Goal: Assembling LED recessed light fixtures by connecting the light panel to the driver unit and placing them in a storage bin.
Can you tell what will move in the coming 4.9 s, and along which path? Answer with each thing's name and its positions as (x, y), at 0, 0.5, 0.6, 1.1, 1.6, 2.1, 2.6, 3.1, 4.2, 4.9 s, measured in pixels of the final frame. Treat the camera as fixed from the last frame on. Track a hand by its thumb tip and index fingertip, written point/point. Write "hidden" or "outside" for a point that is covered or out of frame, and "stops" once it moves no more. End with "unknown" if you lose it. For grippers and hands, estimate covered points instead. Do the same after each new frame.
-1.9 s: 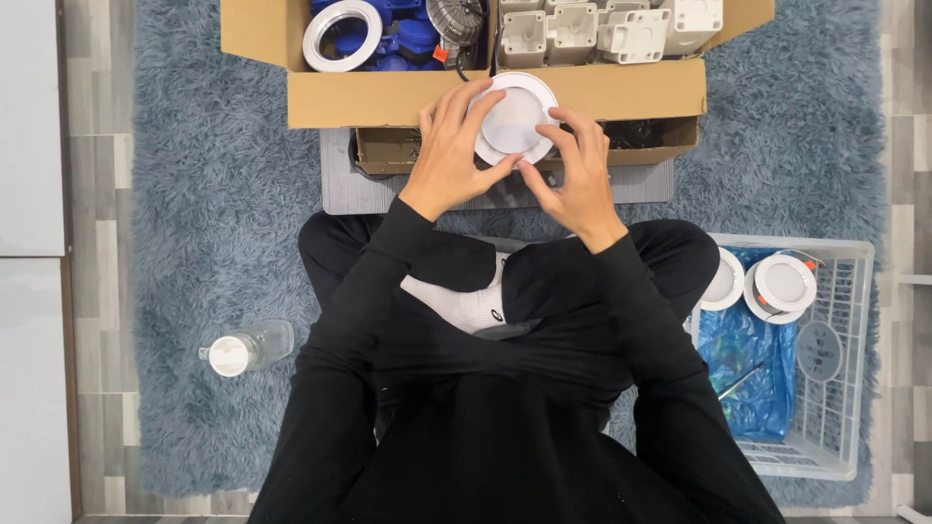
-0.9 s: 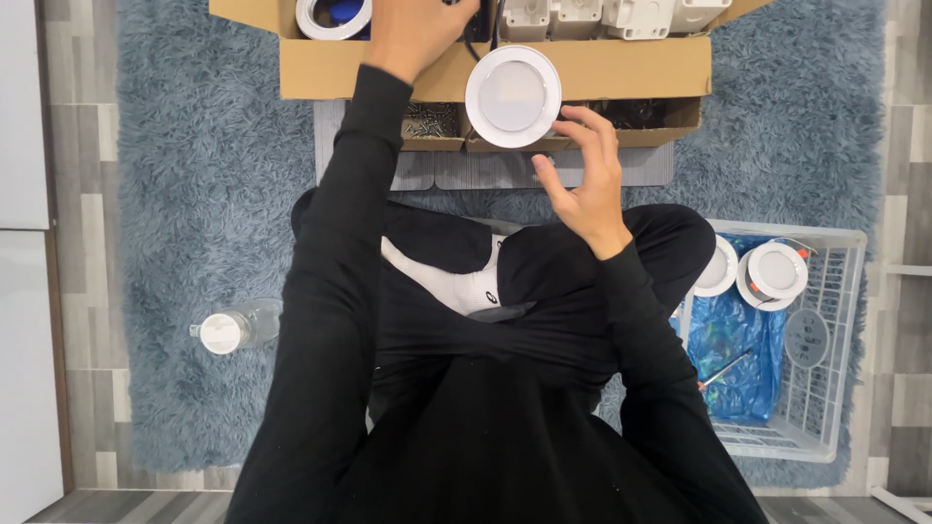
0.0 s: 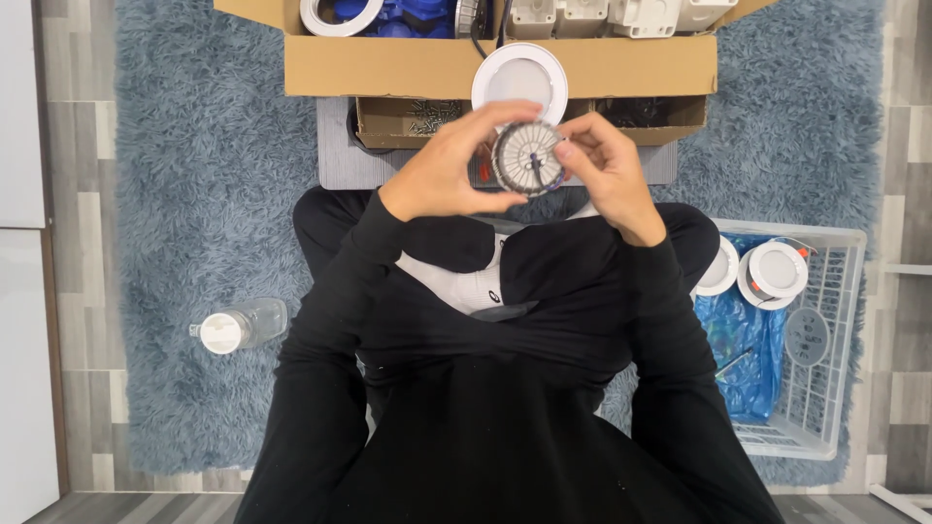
white downlight trim ring: (520, 84) (520, 84) (520, 84) (520, 84) (520, 84) (520, 84) (526, 91) (543, 139) (530, 274) (538, 317)
finned LED body with orange clips: (529, 157) (533, 106) (529, 97) (519, 82) (517, 84) (518, 86) (520, 94) (520, 145) (510, 278) (522, 320)
left hand: (516, 202)/(538, 120) (512, 130)/(512, 75) (505, 106)/(510, 66) (500, 85)/(498, 58) (499, 89)/(495, 63) (504, 91)/(501, 66) (519, 124)/(536, 57) (532, 178)/(532, 103) (523, 313)/(528, 243) (537, 351)/(536, 276)
right hand: (555, 150)/(553, 140) (562, 106)/(566, 68) (558, 99)/(562, 59) (543, 81)/(539, 57) (540, 87)/(536, 60) (539, 92)/(536, 64) (537, 92)/(535, 66) (551, 159)/(580, 93) (509, 335)/(536, 224) (519, 373)/(539, 272)

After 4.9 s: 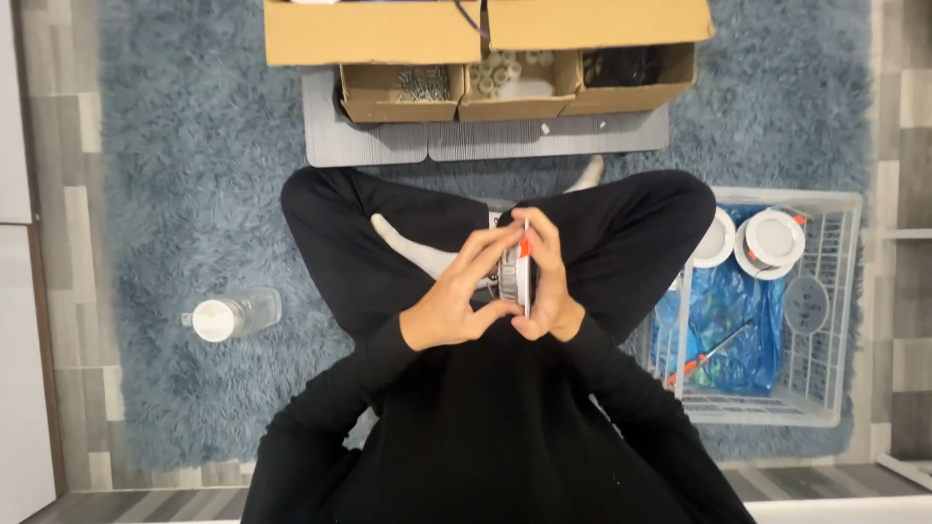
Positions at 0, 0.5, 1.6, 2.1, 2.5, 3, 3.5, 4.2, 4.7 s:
white downlight trim ring: (526, 268) (519, 271) (515, 241) (538, 236) (705, 247) (735, 246) (711, 238) (708, 210) (708, 210)
frosted diffuser disc: hidden hidden (515, 241) (538, 237) (705, 247) (736, 246) (708, 238) (707, 217) hidden
finned LED body with orange clips: (510, 272) (504, 276) (512, 243) (536, 237) (708, 249) hidden hidden hidden hidden
left hand: (526, 308)/(523, 230) (519, 308)/(515, 240) (486, 232)/(502, 221) (512, 228)/(523, 206) (533, 252)/(542, 228) (536, 268)/(543, 246) (518, 236)/(527, 212) outside outside
right hand: (510, 334)/(526, 229) (513, 325)/(522, 225) (548, 237)/(535, 223) (570, 231)/(559, 219) (749, 252)/(734, 229) (768, 254)/(763, 253) (735, 242)/(728, 248) (750, 150)/(766, 141) (495, 78)/(498, 55)

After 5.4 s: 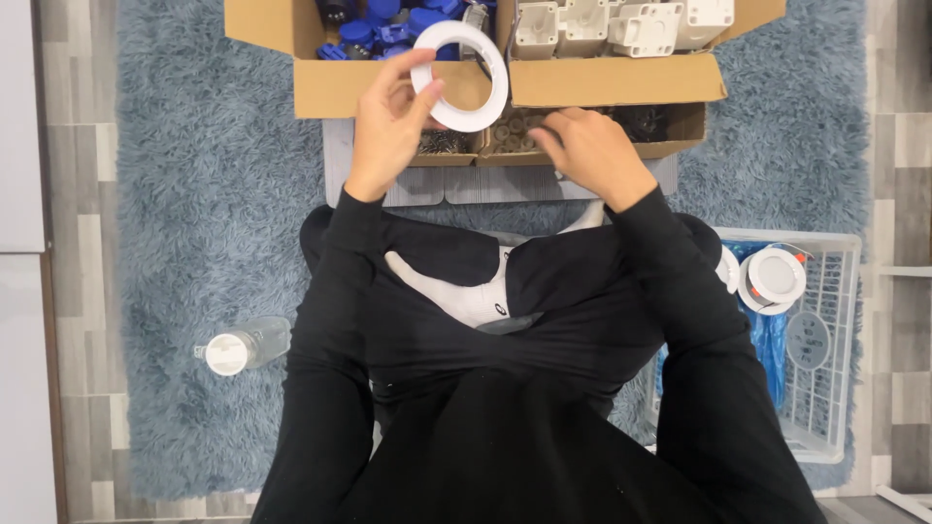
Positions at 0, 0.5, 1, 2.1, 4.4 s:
white downlight trim ring: (459, 76) (473, 95) (496, 99) (512, 102) (513, 124)
frosted diffuser disc: hidden (571, 101) (573, 68) (513, 102) (511, 127)
finned LED body with orange clips: (475, 26) (475, 26) (475, 26) hidden outside
left hand: (438, 90)/(433, 54) (474, 144)/(447, 77) (488, 144)/(462, 83) (504, 158)/(480, 97) outside
right hand: (530, 139)/(551, 139) (597, 105)/(598, 72) (595, 74)/(606, 38) (539, 94)/(536, 73) (552, 104)/(564, 69)

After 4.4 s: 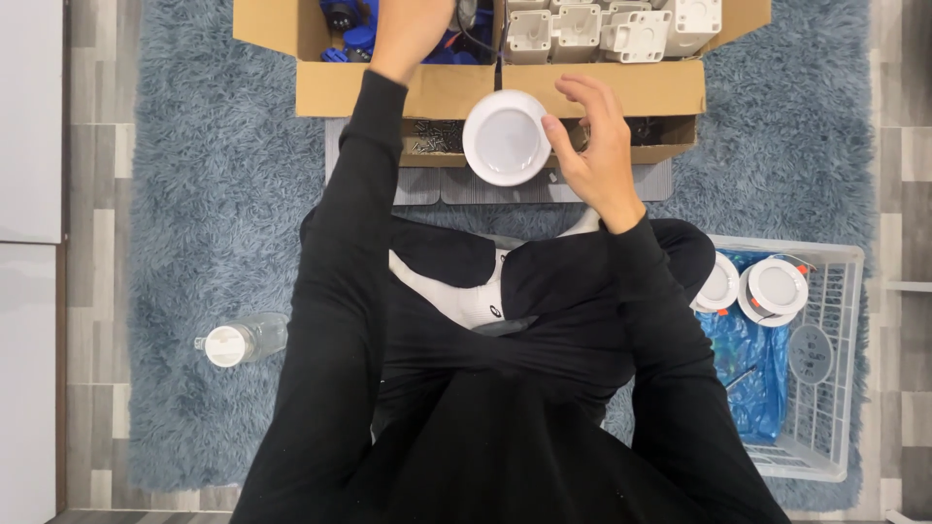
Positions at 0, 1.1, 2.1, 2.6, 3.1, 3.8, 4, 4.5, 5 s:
white downlight trim ring: (508, 138) (562, 241) (541, 218) (542, 219) (522, 296) (498, 300) (495, 302) (504, 273) (501, 185)
frosted diffuser disc: (508, 140) (507, 258) hidden hidden (539, 302) (502, 297) (500, 300) (507, 258) (499, 166)
finned LED body with orange clips: (463, 12) (441, 360) (441, 321) (455, 319) hidden hidden hidden (462, 335) (462, 335)
left hand: outside (441, 358)/(459, 336) (458, 320)/(445, 296) (470, 312)/(464, 291) (495, 306)/(484, 260) (486, 300)/(485, 265) (489, 300)/(483, 264) (513, 272)/(470, 190) (513, 185)/(473, 104)
right hand: (547, 120)/(559, 85) (517, 260)/(526, 247) (578, 151)/(562, 146) (556, 229)/(547, 207) (529, 296)/(532, 286) (509, 301)/(521, 262) (505, 299)/(529, 251) (517, 245)/(536, 195) (534, 156)/(550, 116)

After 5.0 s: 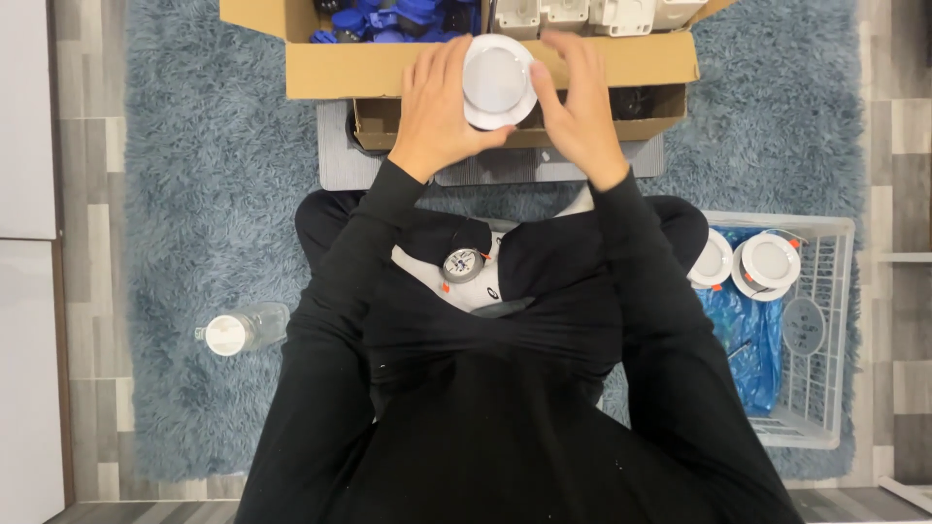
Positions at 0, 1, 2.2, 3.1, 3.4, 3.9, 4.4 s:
frosted diffuser disc: (495, 79) (488, 97) (488, 97) hidden hidden hidden hidden
finned LED body with orange clips: (463, 265) (466, 259) (500, 253) (491, 90) (496, 64) (499, 71) (498, 76)
left hand: (508, 123)/(466, 34) (462, 295)/(465, 243) (509, 298)/(505, 252) (471, 90)/(471, 65) (477, 63)/(472, 41) (479, 72)/(469, 57) (480, 75)/(471, 62)
right hand: (529, 77)/(543, 34) (486, 264)/(488, 250) (523, 245)/(504, 223) (514, 80)/(512, 58) (515, 54)/(518, 33) (511, 66)/(510, 46) (508, 72)/(509, 55)

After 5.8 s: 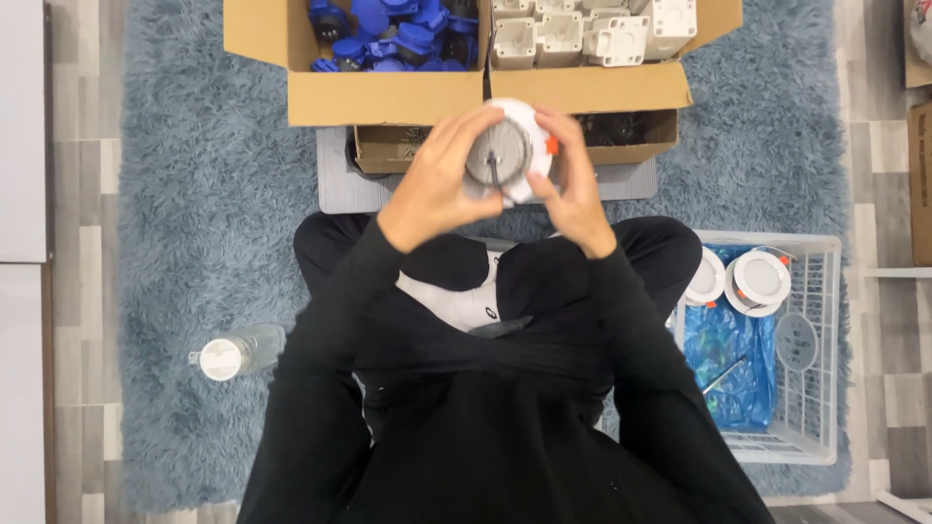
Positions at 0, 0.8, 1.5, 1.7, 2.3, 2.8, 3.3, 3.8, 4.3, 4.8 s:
white downlight trim ring: (518, 150) (520, 254) (502, 301) (506, 301) (525, 288) (513, 282) (514, 295) (515, 287) (564, 290) (753, 297)
frosted diffuser disc: hidden hidden hidden hidden hidden hidden hidden (516, 287) (564, 290) (753, 295)
finned LED body with orange clips: (497, 153) (498, 258) (487, 305) (490, 308) (510, 290) (502, 287) (497, 293) (492, 288) (557, 290) hidden
left hand: (498, 192)/(497, 114) (503, 290)/(504, 217) (496, 339)/(492, 270) (499, 342)/(493, 272) (524, 326)/(514, 260) (520, 321)/(509, 259) (511, 322)/(500, 263) (487, 310)/(491, 257) (502, 305)/(509, 270) (555, 436)/(583, 403)
right hand: (522, 172)/(530, 125) (501, 319)/(527, 195) (495, 362)/(506, 256) (500, 365)/(507, 256) (524, 345)/(524, 247) (524, 323)/(512, 244) (537, 314)/(514, 242) (531, 276)/(530, 246) (582, 286)/(584, 268) (785, 305)/(802, 293)

